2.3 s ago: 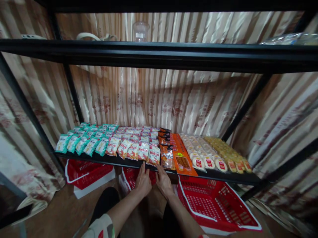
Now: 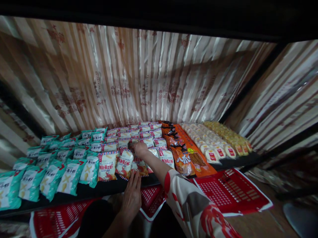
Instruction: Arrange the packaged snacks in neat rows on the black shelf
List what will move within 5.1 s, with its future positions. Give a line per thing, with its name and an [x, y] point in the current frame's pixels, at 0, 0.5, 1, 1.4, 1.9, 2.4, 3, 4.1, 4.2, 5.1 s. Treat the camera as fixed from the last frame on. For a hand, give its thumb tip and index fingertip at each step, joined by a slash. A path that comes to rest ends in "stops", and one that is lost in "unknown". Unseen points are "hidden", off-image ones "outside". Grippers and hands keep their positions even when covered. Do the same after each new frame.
left hand: [135, 190]/[141, 176] [137, 190]/[142, 174] [138, 186]/[141, 173] [141, 185]/[142, 170] [141, 183]/[142, 171] [143, 183]/[144, 170] [149, 183]/[150, 171] [161, 189]/[164, 177] [159, 189]/[162, 177] [159, 187]/[161, 174]
right hand: [135, 150]/[133, 150] [134, 149]/[133, 149] [134, 148]/[133, 148] [133, 145]/[133, 145] [139, 147]/[137, 143] [163, 174]/[161, 163] [166, 176]/[163, 164] [211, 166]/[210, 161] [211, 165]/[209, 160] [170, 184]/[166, 173]

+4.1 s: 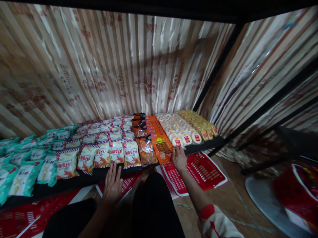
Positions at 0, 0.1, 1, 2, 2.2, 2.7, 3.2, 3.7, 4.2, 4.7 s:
left hand: [120, 179]/[120, 167] [119, 179]/[119, 167] [119, 177]/[122, 165] [118, 180]/[120, 168] [108, 182]/[110, 168] [61, 189]/[62, 173] [40, 196]/[46, 178] [21, 202]/[26, 182] outside outside
right hand: [174, 151]/[175, 147] [174, 151]/[175, 146] [128, 173]/[127, 163] [120, 173]/[125, 162] [115, 175]/[122, 163] [70, 183]/[77, 170] [54, 182]/[59, 170] [38, 186]/[47, 173] outside/[15, 182] outside/[12, 180]

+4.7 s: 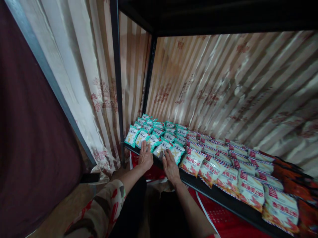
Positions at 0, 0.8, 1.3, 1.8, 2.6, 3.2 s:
left hand: [149, 154]/[149, 144] [142, 147]/[144, 138] [152, 151]/[156, 143] [150, 150]/[155, 142] [157, 136]/[162, 126] outside
right hand: [163, 158]/[163, 151] [158, 143]/[159, 138] [158, 133]/[158, 131] [155, 124]/[157, 123] [163, 125]/[157, 118] unknown

